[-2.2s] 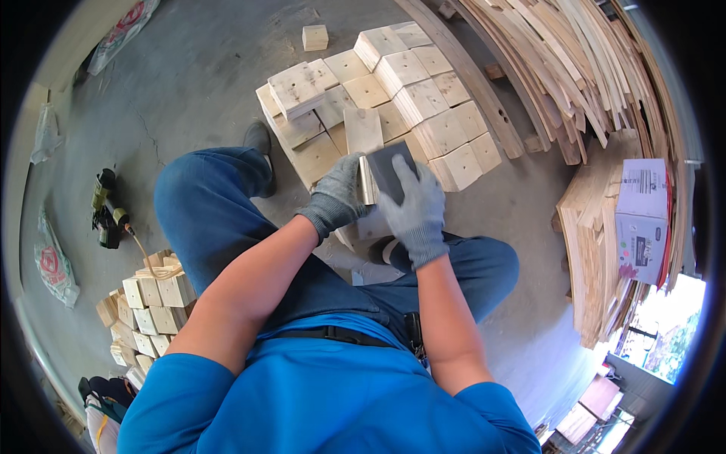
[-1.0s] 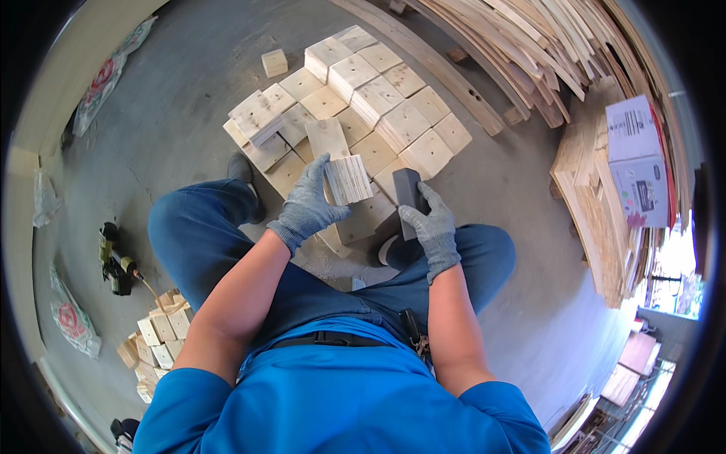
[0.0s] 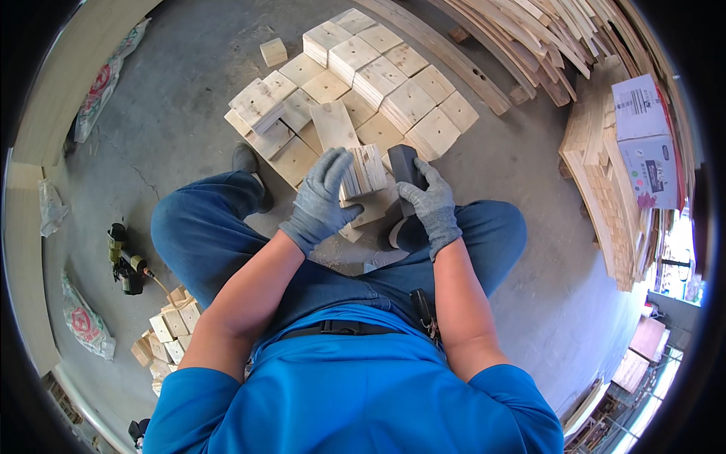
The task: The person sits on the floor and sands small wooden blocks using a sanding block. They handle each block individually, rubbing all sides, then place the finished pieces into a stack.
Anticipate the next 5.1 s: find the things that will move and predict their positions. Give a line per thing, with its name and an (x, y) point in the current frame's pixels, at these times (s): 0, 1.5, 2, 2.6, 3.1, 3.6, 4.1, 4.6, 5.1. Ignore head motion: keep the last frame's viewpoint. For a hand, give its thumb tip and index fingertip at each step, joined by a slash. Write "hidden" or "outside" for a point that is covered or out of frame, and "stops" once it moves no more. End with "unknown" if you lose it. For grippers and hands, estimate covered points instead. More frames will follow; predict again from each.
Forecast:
dark gray sanding block: (406, 178) (381, 185) (365, 117) (365, 164) (372, 183) (349, 118) (383, 194) (360, 133) (379, 154)
left hand: (355, 210)/(348, 155) (360, 190)/(337, 144) stops
right hand: (399, 187)/(418, 162) (376, 211)/(383, 171) (360, 135)/(369, 102) (363, 188)/(365, 150) (369, 212)/(374, 172) (346, 142)/(354, 107) (379, 222)/(384, 182) (354, 156)/(363, 119) (370, 175)/(381, 138)

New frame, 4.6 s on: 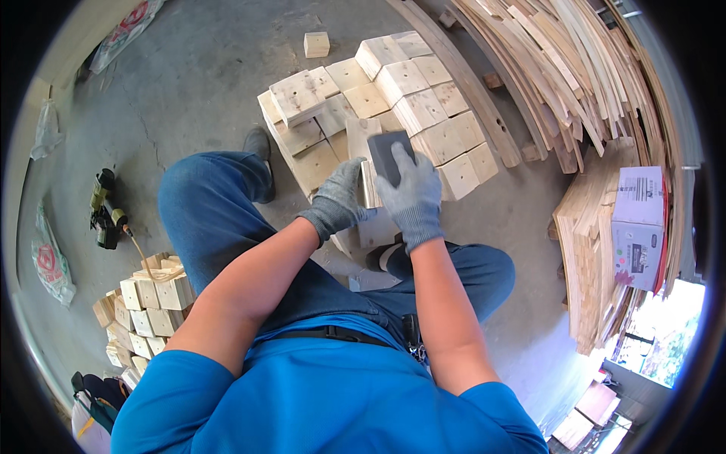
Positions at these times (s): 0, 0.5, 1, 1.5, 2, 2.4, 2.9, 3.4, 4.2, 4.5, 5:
dark gray sanding block: (392, 159) (404, 184) (409, 205) (407, 148) (507, 224) (498, 221) (491, 221) (432, 204) (428, 190) (430, 223) (435, 225)
small layered plywood block: (378, 183) (377, 184) (384, 185) (384, 182) (381, 182) (370, 175) (386, 178) (389, 191) (385, 186) (383, 176) (376, 152)
left hand: (376, 207)/(363, 159) (372, 209)/(362, 161) (376, 211)/(365, 161) (374, 209)/(364, 159) (375, 213)/(357, 151) (364, 204)/(352, 150) (387, 202)/(368, 156) (397, 207)/(370, 165) (388, 186)/(370, 168) (377, 168)/(364, 163) (376, 170)/(350, 135)
right hand: (380, 179)/(398, 146) (390, 201)/(410, 169) (395, 225)/(415, 191) (397, 166)/(418, 138) (510, 227)/(509, 209) (500, 226)/(504, 209) (489, 224)/(500, 208) (414, 224)/(445, 196) (407, 215)/(438, 183) (414, 244)/(438, 215) (419, 239)/(447, 215)

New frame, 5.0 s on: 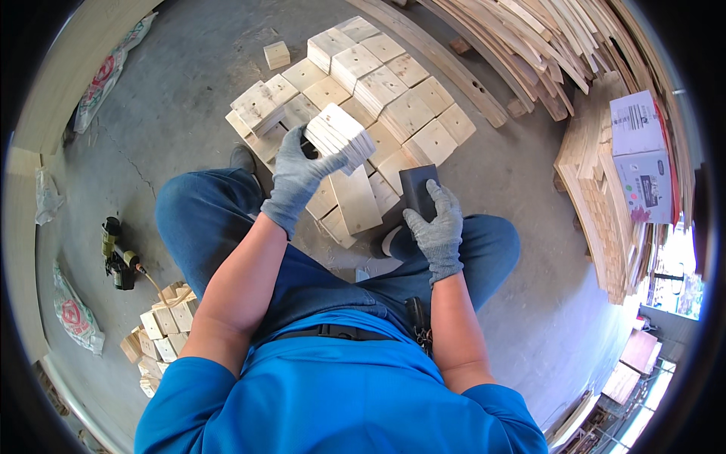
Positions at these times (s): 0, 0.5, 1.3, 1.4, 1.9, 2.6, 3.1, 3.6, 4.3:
dark gray sanding block: (421, 196) (425, 196) (404, 199) (401, 198) (410, 172) (409, 178) (390, 154) (389, 164) (376, 181)
small layered plywood block: (340, 138) (357, 157) (363, 169) stops
left hand: (343, 155)/(314, 128) (352, 194)/(350, 149) (361, 202)/(338, 140) (363, 201)/(341, 142) (362, 200)/(344, 146) stops
right hand: (408, 215)/(431, 183) (411, 212)/(436, 183) (392, 223)/(414, 189) (390, 221)/(409, 188) (396, 191)/(417, 160) (394, 199)/(413, 166) (378, 173)/(394, 141) (379, 182)/(393, 151) (368, 203)/(378, 169)

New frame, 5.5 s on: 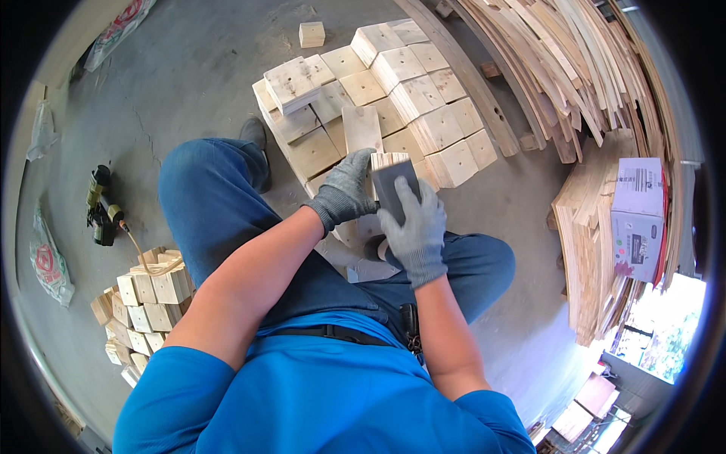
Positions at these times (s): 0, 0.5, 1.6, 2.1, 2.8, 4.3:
dark gray sanding block: (398, 192) (406, 144) (415, 195) (414, 157) (411, 164) (411, 173)
right hand: (385, 215)/(402, 180) (395, 160)/(414, 132) (400, 214)/(422, 182) (403, 175)/(422, 146) (399, 182)/(419, 152) (398, 191)/(420, 162)

